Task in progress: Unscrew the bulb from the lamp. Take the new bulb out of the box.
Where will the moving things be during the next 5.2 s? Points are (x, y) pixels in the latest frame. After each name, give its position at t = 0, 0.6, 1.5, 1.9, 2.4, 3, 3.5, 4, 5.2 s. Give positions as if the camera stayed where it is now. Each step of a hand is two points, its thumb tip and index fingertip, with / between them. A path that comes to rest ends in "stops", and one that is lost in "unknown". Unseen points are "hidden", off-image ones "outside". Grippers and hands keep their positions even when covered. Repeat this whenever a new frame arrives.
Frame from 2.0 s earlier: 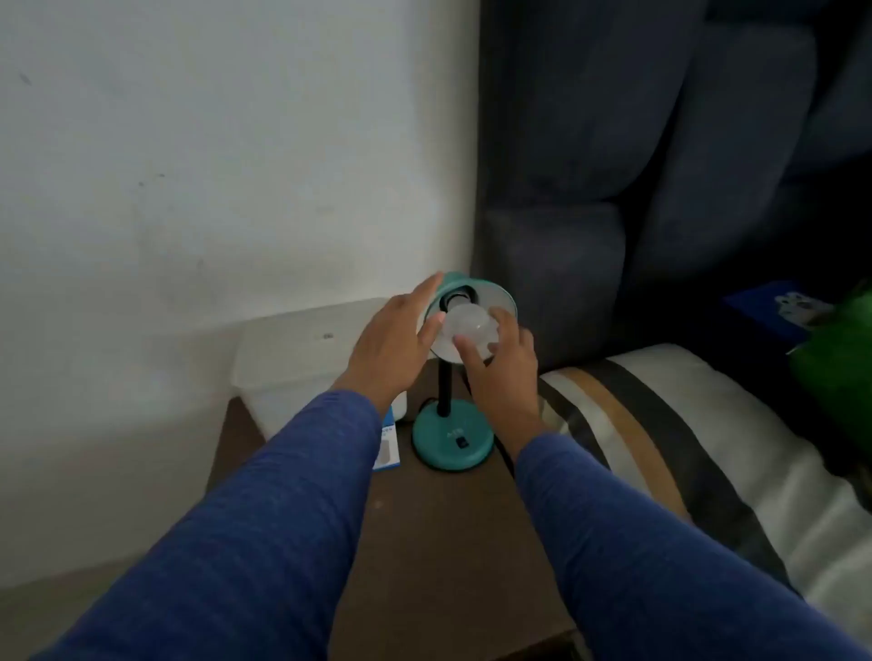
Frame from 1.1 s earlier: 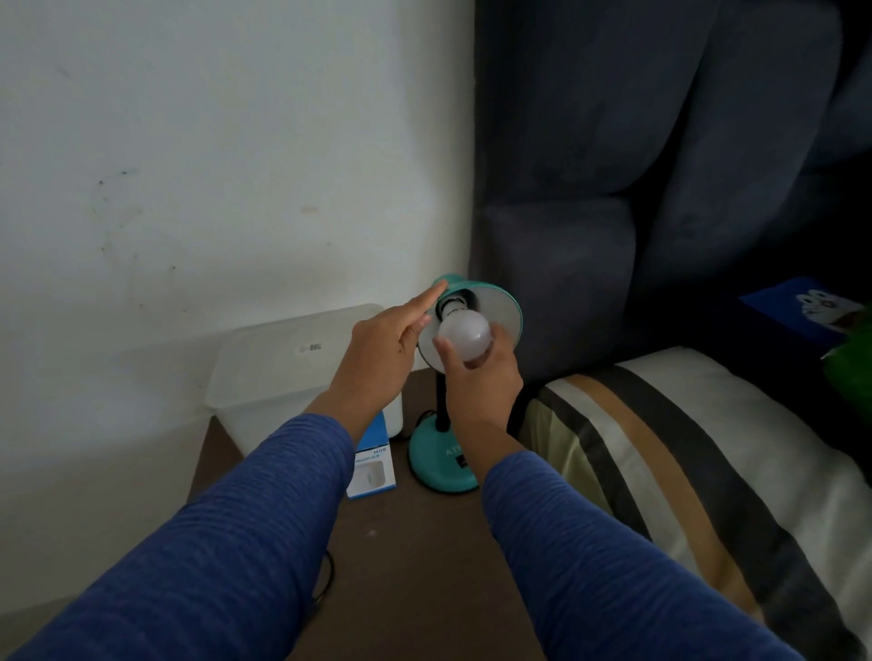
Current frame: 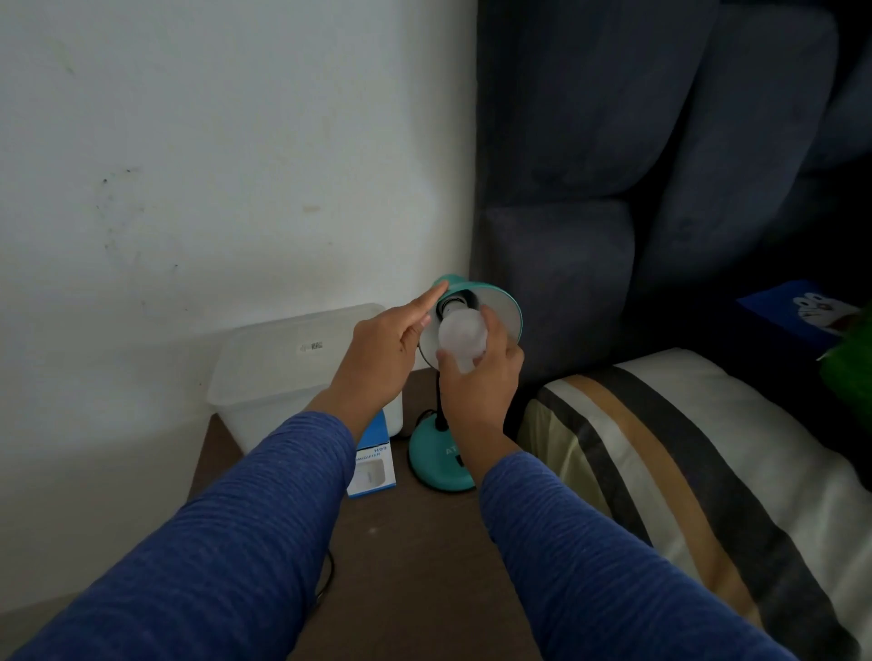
white light bulb: (462, 330) (461, 331) (465, 332) (466, 332) (467, 332) (468, 338) (477, 339) (475, 400) (410, 501)
left hand: (424, 310)/(433, 268) (425, 310)/(436, 268) (426, 311)/(440, 271) (425, 309)/(438, 269) (426, 309)/(440, 270) (426, 310)/(439, 271) (423, 319)/(422, 268) (359, 430)/(343, 398) (344, 457)/(341, 434)
right hand: (437, 346)/(487, 304) (440, 348)/(486, 299) (438, 344)/(487, 299) (446, 348)/(487, 305) (441, 338)/(495, 307) (452, 357)/(492, 313) (462, 364)/(492, 314) (466, 434)/(485, 370) (419, 532)/(412, 470)

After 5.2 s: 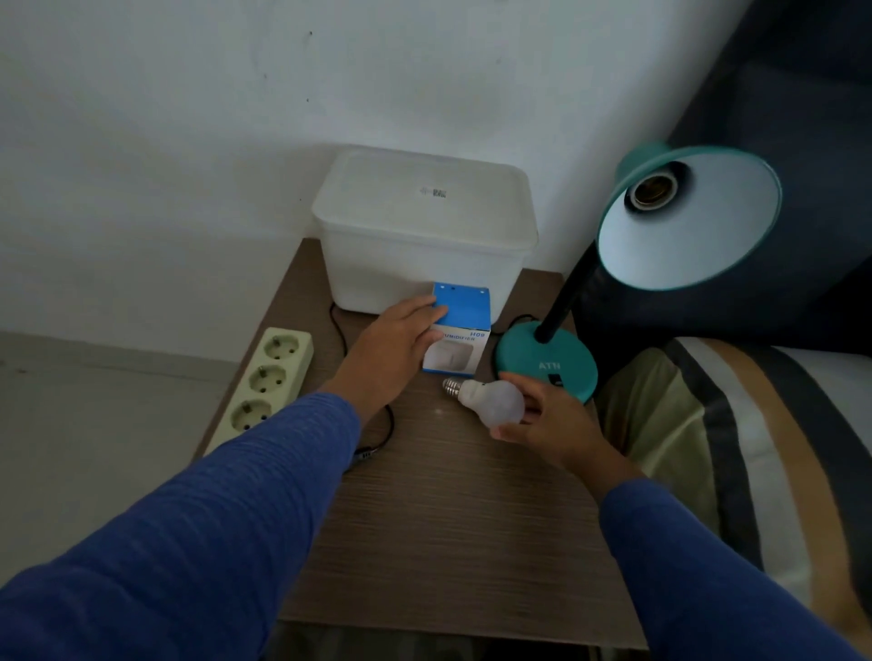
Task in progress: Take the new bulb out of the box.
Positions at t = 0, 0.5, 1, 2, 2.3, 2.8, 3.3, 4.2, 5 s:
white light bulb: hidden hidden hidden (457, 308) (461, 305) (473, 299) (509, 303) (526, 325) (691, 306)
left hand: (437, 328)/(439, 303) (445, 323)/(440, 281) (447, 321)/(441, 274) (452, 329)/(452, 235) (452, 327)/(449, 233) (451, 327)/(451, 235) (451, 325)/(453, 235) (458, 315)/(464, 298) (567, 171)/(587, 129)
right hand: (490, 434)/(499, 370) (473, 355)/(503, 300) (485, 331)/(501, 301) (446, 316)/(467, 292) (452, 313)/(481, 281) (455, 310)/(474, 259) (520, 294)/(520, 272) (529, 295)/(538, 295) (680, 318)/(732, 270)

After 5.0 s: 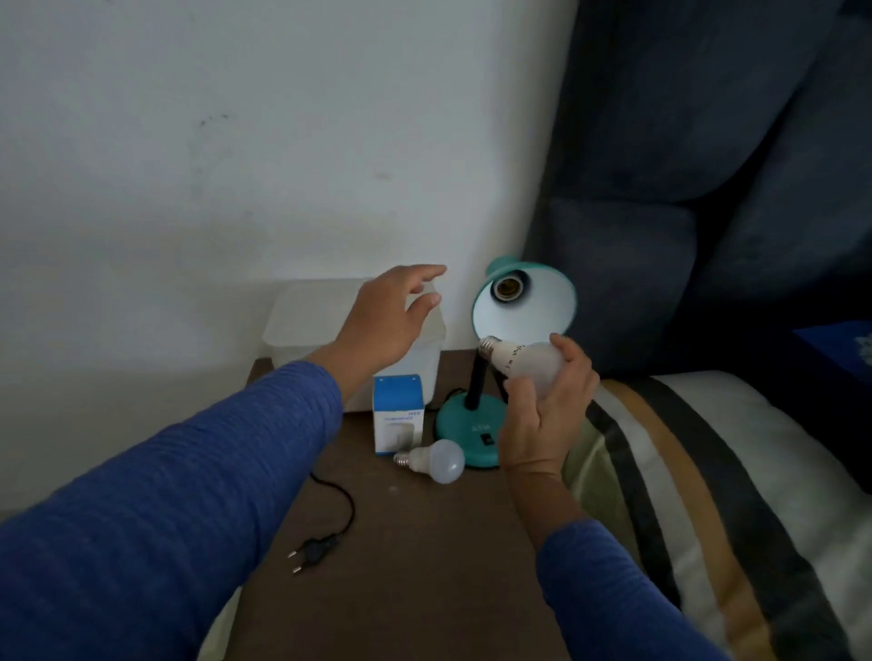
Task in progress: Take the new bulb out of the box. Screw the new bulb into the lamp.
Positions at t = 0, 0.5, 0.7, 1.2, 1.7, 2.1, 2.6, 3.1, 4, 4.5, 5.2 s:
white light bulb: (527, 364) (525, 320) (524, 314) (522, 311) stops
left hand: (436, 292)/(445, 263) (491, 279)/(519, 252) stops
right hand: (517, 374)/(548, 336) (501, 321)/(552, 294) (494, 312)/(543, 290) (502, 305)/(546, 297) (492, 318)/(544, 294) (503, 308)/(544, 301) (495, 315)/(544, 291) (493, 310)/(548, 287) (494, 315)/(542, 289) (495, 311)/(545, 282) (499, 305)/(539, 282)

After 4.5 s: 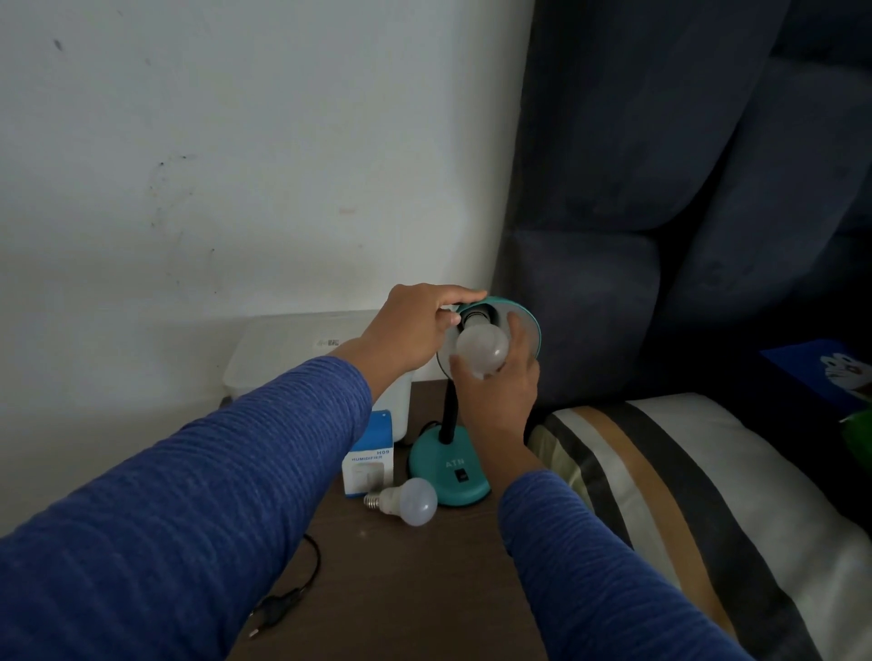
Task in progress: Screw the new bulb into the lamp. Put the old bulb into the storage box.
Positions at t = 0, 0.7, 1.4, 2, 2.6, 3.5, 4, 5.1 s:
white storage box lid: (300, 342) (300, 342) (300, 342) (300, 342) (300, 342) (315, 343) (320, 343) (316, 546)
left hand: (453, 312)/(482, 288) (453, 312)/(482, 289) (454, 314)/(482, 290) (450, 326)/(448, 274) (292, 403)/(265, 384) (283, 376)/(233, 334) (286, 380)/(233, 336) (258, 660)/(199, 562)
right hand: (457, 347)/(508, 315) (462, 340)/(502, 315) (456, 339)/(504, 318) (468, 367)/(505, 345) (428, 422)/(456, 392) (339, 358)/(380, 323) (351, 354)/(397, 336) (370, 587)/(435, 516)

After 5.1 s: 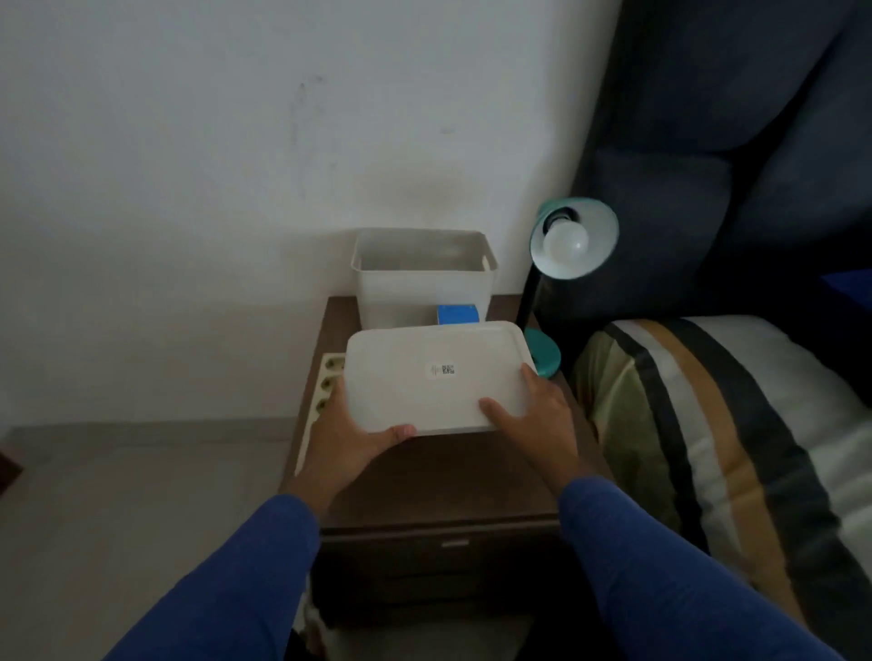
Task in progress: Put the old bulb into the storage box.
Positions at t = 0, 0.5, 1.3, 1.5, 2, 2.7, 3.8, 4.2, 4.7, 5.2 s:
white light bulb: (489, 372) (489, 372) (489, 372) (489, 372) (485, 371) (463, 265) (437, 255) stops
white storage box lid: (439, 376) (454, 453) (452, 447) (452, 447) (452, 447) (452, 447) (452, 447) (452, 447) (452, 447) (454, 455)
left hand: (414, 428)/(366, 373) (439, 513)/(372, 461) (409, 440)/(378, 425) (399, 397)/(368, 391) (409, 363)/(379, 363) (408, 244)/(385, 245) (404, 262)/(386, 259) (385, 238)/(376, 236) (385, 293)/(365, 291) (424, 436)/(375, 407)
right hand: (483, 399)/(525, 364) (501, 477)/(536, 441) (504, 432)/(513, 409) (484, 383)/(503, 339) (478, 381)/(494, 344) (451, 271)/(474, 251) (424, 255)/(445, 243) (437, 240)/(458, 242) (485, 284)/(507, 285) (494, 438)/(522, 394)

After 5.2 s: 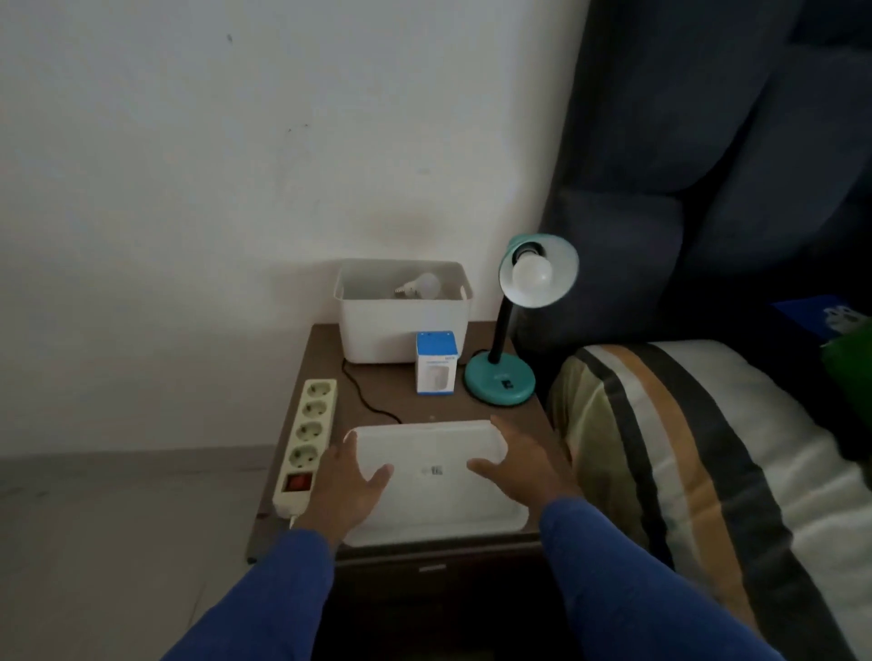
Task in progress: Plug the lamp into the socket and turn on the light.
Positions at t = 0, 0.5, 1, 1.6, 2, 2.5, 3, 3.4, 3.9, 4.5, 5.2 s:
white storage box lid: (431, 478) (428, 478) (422, 400) (402, 285) (404, 278) stops
left hand: (399, 459)/(353, 432) (393, 493)/(351, 457) (383, 430)/(340, 396) (373, 299)/(331, 274) (379, 285)/(342, 266) (379, 282)/(340, 266) (377, 285)/(339, 269) (379, 283)/(342, 268) (349, 276)/(335, 283) (291, 322)/(276, 321) (301, 423)/(276, 433)
right hand: (467, 460)/(494, 417) (469, 484)/(504, 456) (476, 409)/(504, 379) (442, 293)/(467, 280) (439, 283)/(463, 273) (440, 277)/(458, 279) (439, 278)/(457, 275) (442, 278)/(454, 282) (452, 284)/(458, 290) (426, 314)/(439, 311) (373, 445)/(382, 439)

